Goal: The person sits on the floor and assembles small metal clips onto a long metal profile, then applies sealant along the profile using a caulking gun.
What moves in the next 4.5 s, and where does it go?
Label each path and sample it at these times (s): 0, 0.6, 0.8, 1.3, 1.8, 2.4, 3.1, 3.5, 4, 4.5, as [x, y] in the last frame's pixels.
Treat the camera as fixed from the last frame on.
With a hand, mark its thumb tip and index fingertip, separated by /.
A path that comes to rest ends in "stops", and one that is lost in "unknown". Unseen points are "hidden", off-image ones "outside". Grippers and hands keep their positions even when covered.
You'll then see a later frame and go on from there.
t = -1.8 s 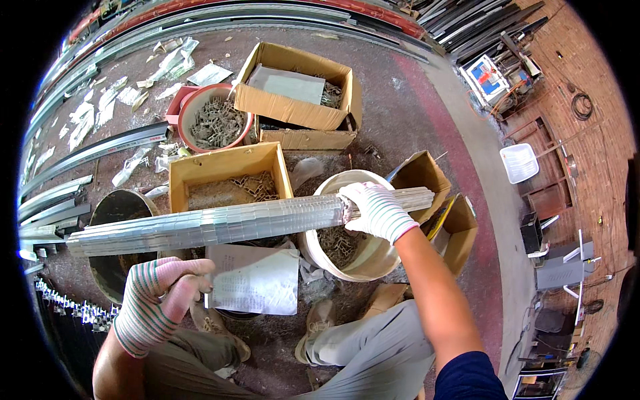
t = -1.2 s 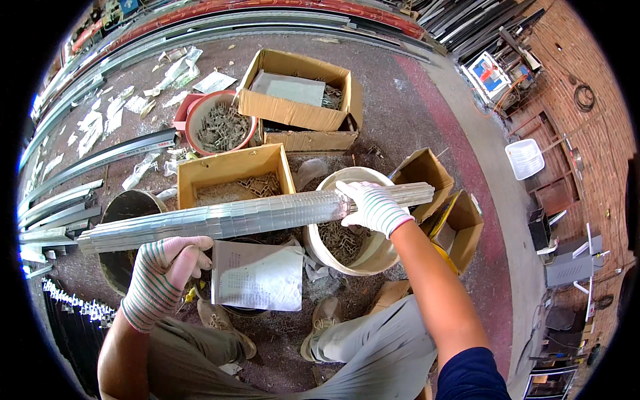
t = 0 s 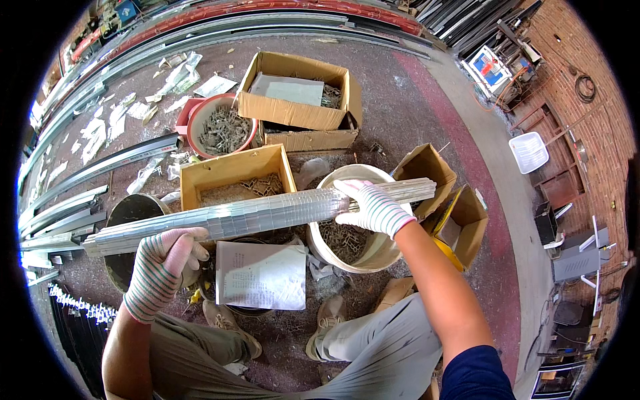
right hand: [342, 215]/[340, 184] [348, 215]/[347, 184] [348, 212]/[346, 183] [348, 198]/[351, 173] [343, 199]/[344, 176] [341, 201]/[341, 180] [336, 203]/[335, 180] [330, 202]/[331, 179] [326, 202]/[327, 176] [319, 203]/[320, 177]

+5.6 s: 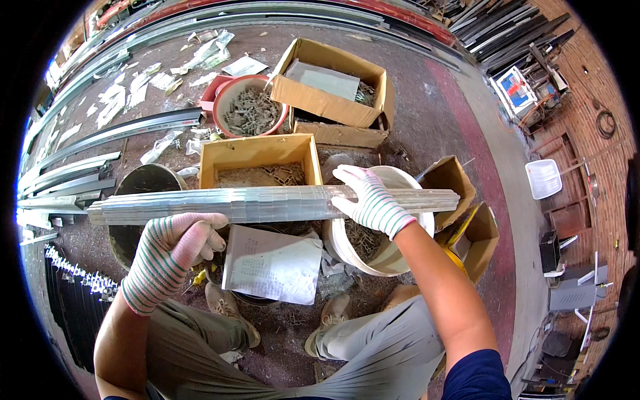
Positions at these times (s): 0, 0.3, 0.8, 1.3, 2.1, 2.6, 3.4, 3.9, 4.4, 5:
left hand: [202, 224]/[222, 226] [200, 227]/[220, 227] [191, 225]/[213, 225] [192, 228]/[214, 228] [251, 268]/[260, 256] [246, 269]/[254, 255] [231, 260]/[245, 253] [229, 258]/[246, 252] [230, 254]/[248, 248] [269, 239]/[278, 229]
right hand: [335, 200]/[337, 171] [328, 201]/[330, 172] [366, 170]/[364, 167] [371, 183]/[369, 186] [375, 179]/[368, 183] [367, 182]/[365, 188] [368, 165]/[369, 170] [378, 165]/[376, 177] [375, 181]/[376, 189] [466, 180]/[462, 172]

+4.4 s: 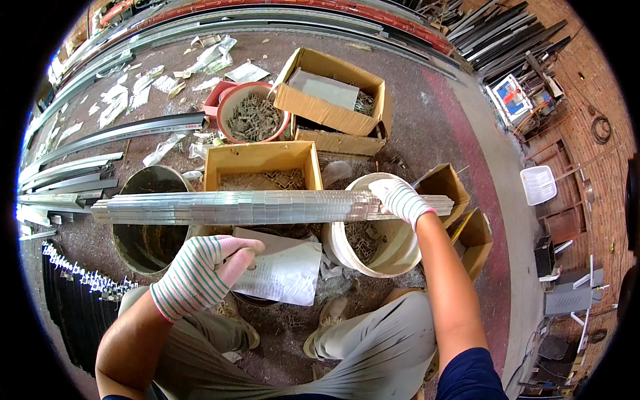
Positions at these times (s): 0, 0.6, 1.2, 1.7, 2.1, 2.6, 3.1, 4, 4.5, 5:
caulking gun with sealant cartridge: hidden hidden hidden outside outside outside outside [296, 211] [273, 252] [317, 286]
left hand: [240, 252]/[256, 248] [277, 238]/[284, 230] [295, 227]/[290, 226] [308, 212]/[300, 208] [326, 248]/[318, 240] [349, 288]/[339, 278] [389, 316]/[389, 308] [198, 220]/[232, 151] [310, 291]/[291, 236] [349, 316]/[336, 270]
right hand: [372, 188]/[373, 195] [457, 186]/[454, 179] outside outside outside outside outside [359, 293]/[368, 237] [321, 297]/[325, 180] [500, 239]/[490, 209]

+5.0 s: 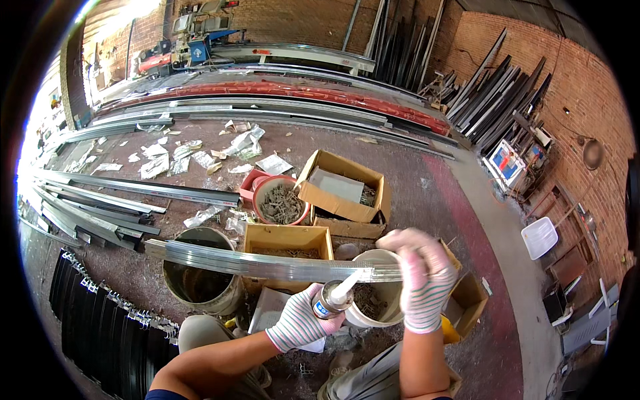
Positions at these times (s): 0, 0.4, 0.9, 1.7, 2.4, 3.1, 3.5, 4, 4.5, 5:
caulking gun with sealant cartridge: [328, 302] [331, 302] [330, 321] [334, 324] [324, 315] [324, 313] [321, 311] [323, 316] stops
left hand: [347, 317]/[339, 292] [345, 320]/[339, 295] [344, 342]/[343, 314] [342, 340]/[341, 309] [331, 326]/[329, 299] [325, 333]/[327, 299] [324, 331]/[325, 296] [323, 332]/[326, 302] stops
right hand: [399, 250]/[394, 239] [388, 262]/[386, 237] [366, 309]/[370, 297] [389, 331]/[395, 322] [387, 330]/[386, 317] [390, 320]/[391, 311] [393, 311]/[392, 309] [390, 318]/[391, 314] [384, 316]/[387, 309] [390, 315]/[392, 312]

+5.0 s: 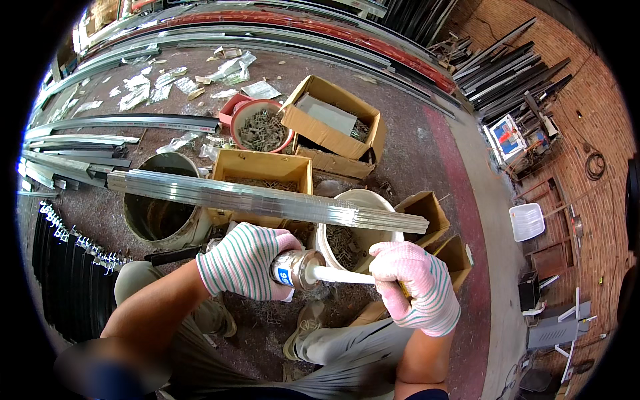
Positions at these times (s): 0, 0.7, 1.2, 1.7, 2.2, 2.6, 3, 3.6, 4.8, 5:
caulking gun with sealant cartridge: [290, 268] [292, 275] [296, 278] [301, 287] [255, 275] [243, 270] [239, 269] [236, 272] [231, 274] [231, 275]
left hand: [290, 294]/[297, 253] [300, 298]/[306, 259] [304, 294]/[304, 253] [301, 299]/[301, 262] [251, 288]/[257, 253] [238, 287]/[243, 250] [237, 288]/[243, 249] [226, 293]/[235, 263] [220, 296]/[228, 266] [220, 298]/[227, 268]
right hand: [376, 279]/[381, 276] [364, 311]/[370, 281] [388, 318]/[383, 308] [404, 326]/[394, 310] [347, 309]/[348, 312] [323, 303]/[327, 302] [322, 300]/[312, 283] [323, 291]/[307, 271] [302, 280]/[300, 272] [304, 281]/[302, 273]

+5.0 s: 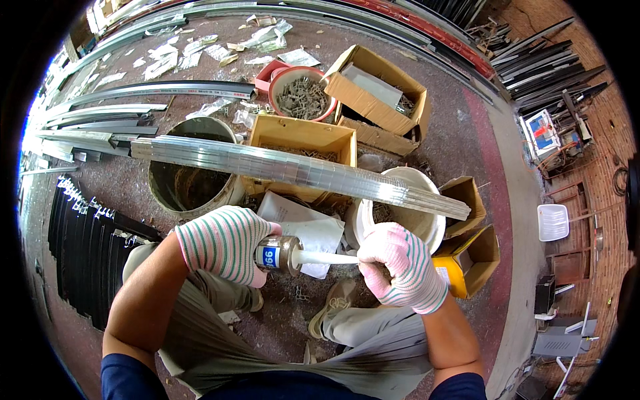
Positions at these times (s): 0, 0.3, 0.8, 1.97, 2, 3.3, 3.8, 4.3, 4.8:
caulking gun with sealant cartridge: [273, 254] [262, 245] [281, 242] [275, 237] [274, 239] [272, 258] [274, 254] [266, 246] [270, 249]
left hand: [260, 280]/[268, 246] [257, 271]/[266, 242] [278, 266]/[280, 230] [265, 260]/[272, 224] [263, 259]/[271, 224] [259, 276]/[270, 250] [264, 274]/[276, 244] [265, 272]/[272, 236] [281, 266]/[285, 230]
right hand: [360, 266]/[363, 259] [389, 246]/[392, 240] [360, 251]/[363, 235] [362, 249]/[353, 233] [361, 251]/[352, 235] [360, 282]/[367, 278] [364, 268]/[369, 267] [377, 251]/[373, 255] [340, 292]/[339, 263]

